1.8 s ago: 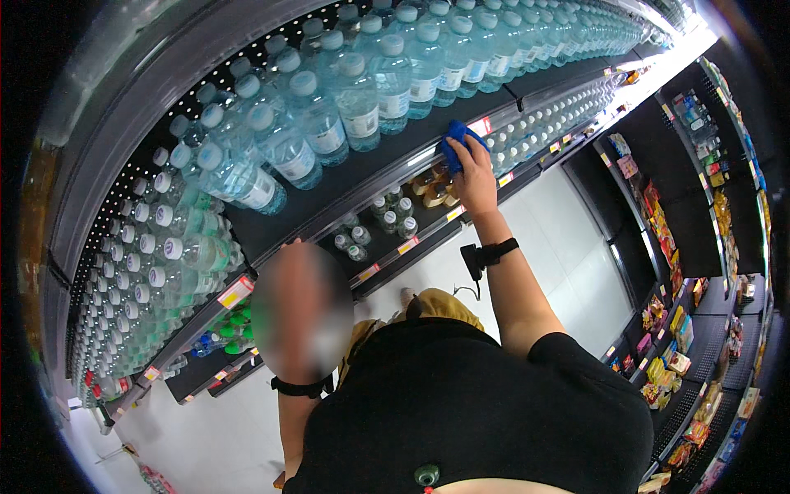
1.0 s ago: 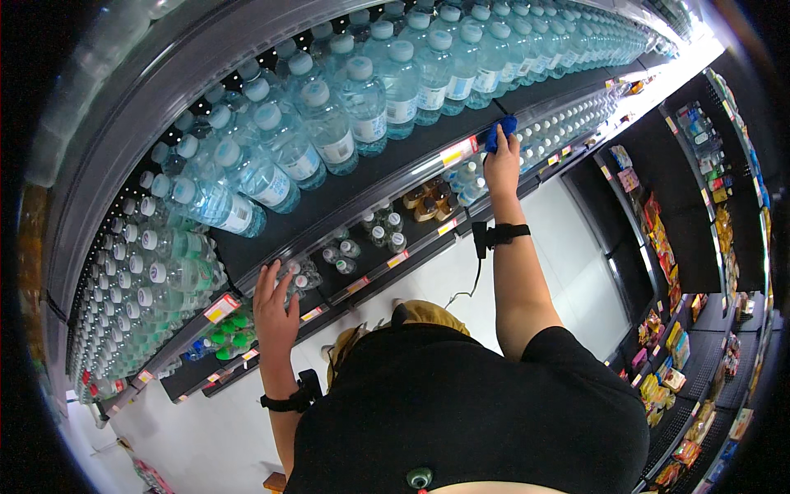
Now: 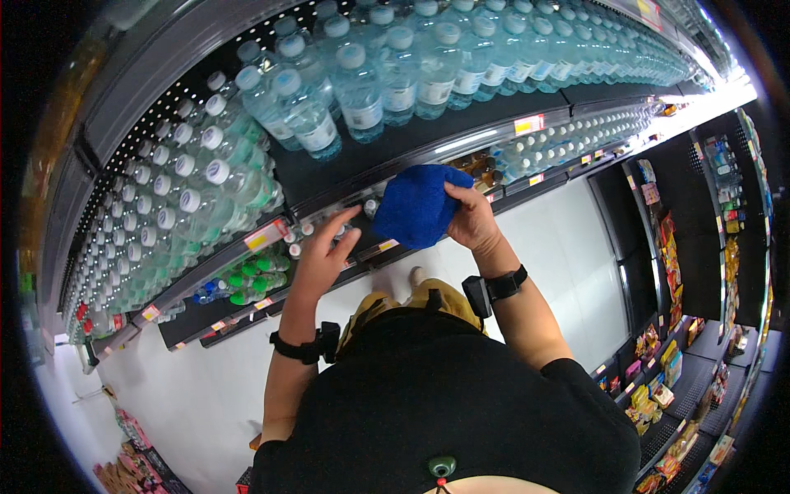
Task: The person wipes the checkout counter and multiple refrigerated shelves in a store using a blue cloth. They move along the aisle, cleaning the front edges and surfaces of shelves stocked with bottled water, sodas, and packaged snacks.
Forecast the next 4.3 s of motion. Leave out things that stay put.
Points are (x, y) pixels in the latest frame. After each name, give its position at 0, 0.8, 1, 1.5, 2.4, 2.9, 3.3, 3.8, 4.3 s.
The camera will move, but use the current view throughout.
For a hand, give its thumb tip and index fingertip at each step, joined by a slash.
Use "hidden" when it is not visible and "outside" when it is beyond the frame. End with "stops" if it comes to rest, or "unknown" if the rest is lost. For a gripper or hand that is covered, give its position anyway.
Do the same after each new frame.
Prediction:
blue cloth: (418, 206) (349, 193) (327, 181) (325, 174) (365, 162) (406, 142) (483, 122) (504, 117) (543, 109)
left hand: (353, 232)/(356, 212) (312, 192)/(311, 182) (324, 201)/(290, 182) (346, 181)/(307, 164) (377, 173)/(370, 153) (416, 161)/(419, 137) (485, 142)/(494, 117) (498, 131)/(506, 111) (538, 113)/(540, 99)
right hand: (442, 182)/(421, 173) (395, 176)/(389, 157) (406, 175)/(400, 152) (468, 182)/(457, 169) (519, 176)/(510, 167) (537, 182)/(529, 174) (554, 190)/(549, 181) (570, 194)/(567, 185) (604, 189)/(600, 180)

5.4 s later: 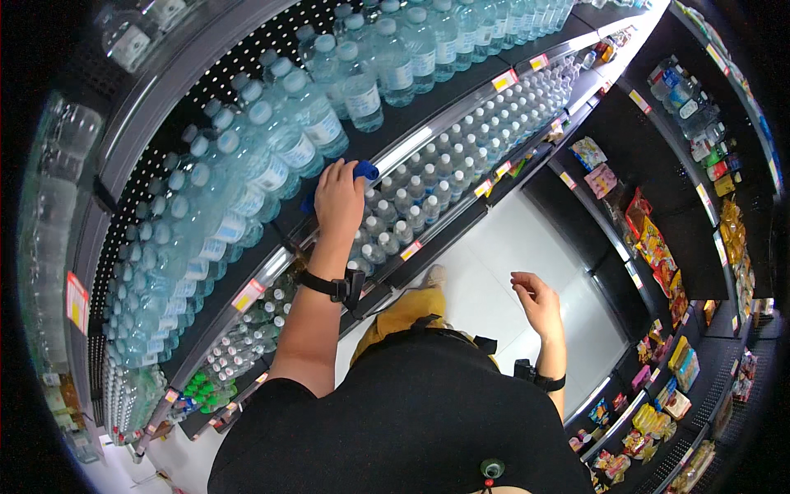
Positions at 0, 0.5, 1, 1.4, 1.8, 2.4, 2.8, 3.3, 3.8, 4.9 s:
blue cloth: (359, 174) (417, 136) (458, 111) (485, 91) (498, 82) (445, 112) (431, 128) (448, 120) (335, 208) (483, 145)
left hand: (359, 177)/(352, 163) (415, 144)/(412, 125) (458, 121)/(455, 96) (488, 100)/(483, 79) (501, 91)/(497, 72) (456, 136)/(462, 108) (453, 151)/(452, 115) (458, 141)/(465, 115) (357, 229)/(349, 195) (488, 151)/(466, 133)
right hand: (518, 286)/(515, 274) (547, 234)/(545, 224) (544, 199)/(540, 190) (560, 159)/(554, 152) (566, 139)/(559, 133) (548, 125)/(540, 121) (537, 127)/(528, 124) (542, 137)/(535, 132) (508, 151)/(498, 146) (498, 149)/(477, 130)

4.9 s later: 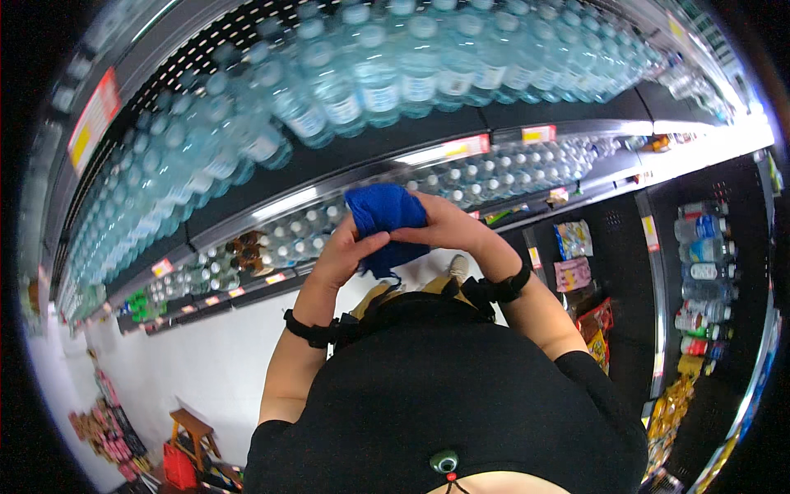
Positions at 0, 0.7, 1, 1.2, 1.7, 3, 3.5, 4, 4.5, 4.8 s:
blue cloth: (385, 222) (468, 174) (557, 131) (522, 124) (523, 122) (477, 131) (475, 127) (517, 143) (577, 138) (585, 136)
left hand: (382, 234)/(380, 197) (364, 194)/(369, 156) (362, 193)/(364, 158) (362, 191)/(364, 157) (357, 191)/(360, 159) (369, 187)/(368, 156) (371, 185)/(371, 155) (363, 183)/(363, 154) (356, 181)/(355, 156) (355, 182)/(352, 158)
right hand: (397, 235)/(390, 202) (483, 182)/(474, 155) (552, 149)/(562, 119) (503, 151)/(510, 123) (516, 141)/(519, 115) (471, 163)/(460, 128) (479, 144)/(478, 122) (520, 172)/(511, 138) (569, 164)/(574, 128) (573, 163)/(583, 128)

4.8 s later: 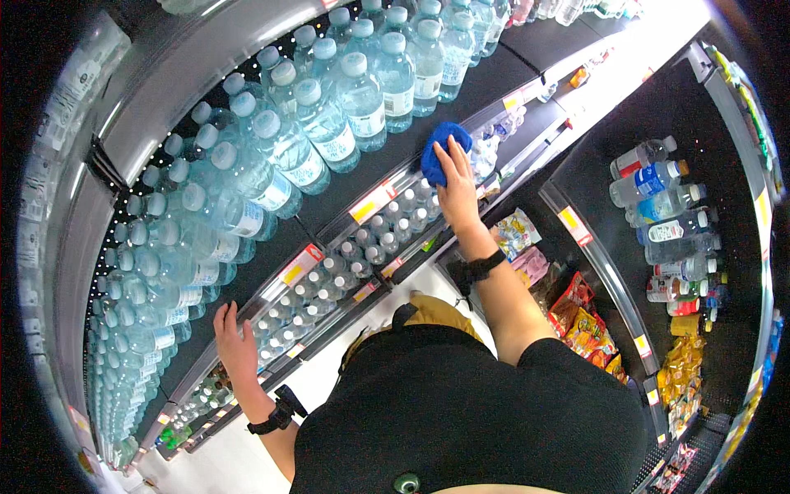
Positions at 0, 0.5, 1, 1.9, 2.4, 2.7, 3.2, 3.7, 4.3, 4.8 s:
blue cloth: (443, 151) (460, 144) (439, 74) (103, 350) (104, 321) (124, 267) (178, 391) (171, 368) (173, 379) (199, 362)
left hand: (245, 324)/(233, 305) (252, 318)/(237, 302) (258, 317)/(242, 300) (117, 382)/(72, 375) (131, 384)/(81, 363) (135, 349)/(91, 326) (175, 388)/(125, 350) (187, 371)/(128, 355) (137, 373)/(137, 352) (152, 344)/(170, 314)
right hand: (444, 187)/(434, 145) (469, 154)/(462, 129) (373, 109)/(387, 13) (129, 363)/(81, 364) (150, 350)/(85, 345) (170, 281)/(81, 265) (118, 347)/(116, 337) (121, 347)/(113, 327) (167, 384)/(150, 349) (171, 373)/(161, 344)

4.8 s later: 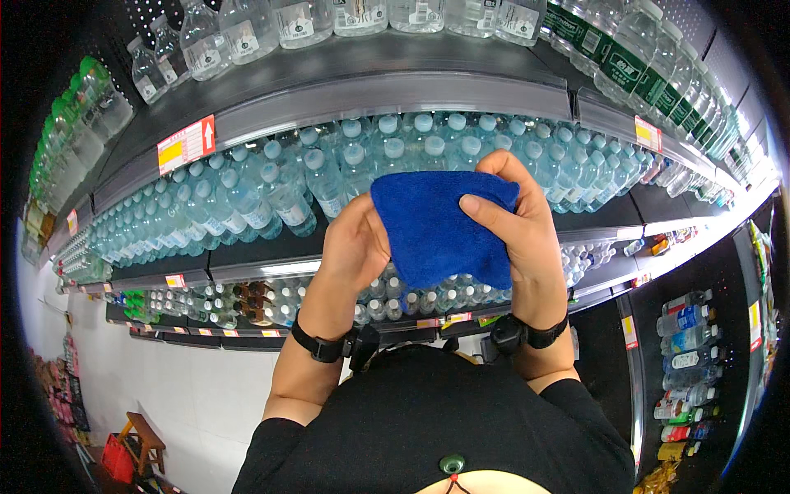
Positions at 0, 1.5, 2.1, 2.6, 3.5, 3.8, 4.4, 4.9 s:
blue cloth: (442, 227) (229, 140) (120, 196) (211, 147) (574, 213) (581, 227) (591, 138) (659, 158)
left hand: (367, 188)/(410, 186) (228, 168)/(223, 124) (142, 202)/(109, 185) (246, 175)/(232, 139) (567, 207)/(595, 183) (576, 220)/(590, 175) (477, 128)/(498, 72) (481, 118)/(491, 67)
right hand: (456, 206)/(474, 184) (391, 124)/(374, 99) (398, 129)/(382, 97) (391, 143)/(373, 109) (563, 210)/(590, 158) (588, 226)/(590, 173) (580, 156)/(582, 116) (646, 170)/(663, 137)

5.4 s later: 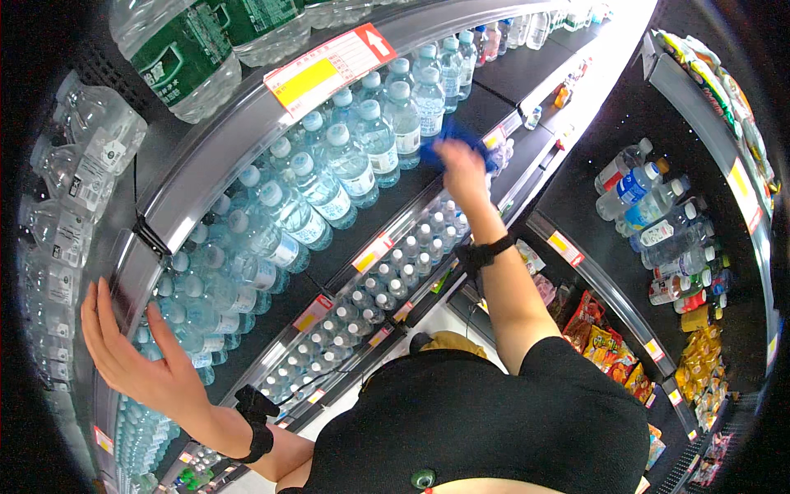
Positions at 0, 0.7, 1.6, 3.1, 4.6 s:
blue cloth: (457, 147) (470, 138) (386, 224) (588, 243) (561, 205)
left hand: (137, 305)/(99, 280) (133, 318)/(96, 291) (144, 308)/(106, 276) (584, 281)/(602, 256) (570, 234)/(580, 212)
right hand: (453, 161)/(439, 134) (471, 155)/(459, 131) (393, 251)/(379, 225) (607, 267)/(617, 254) (606, 274)/(616, 260)

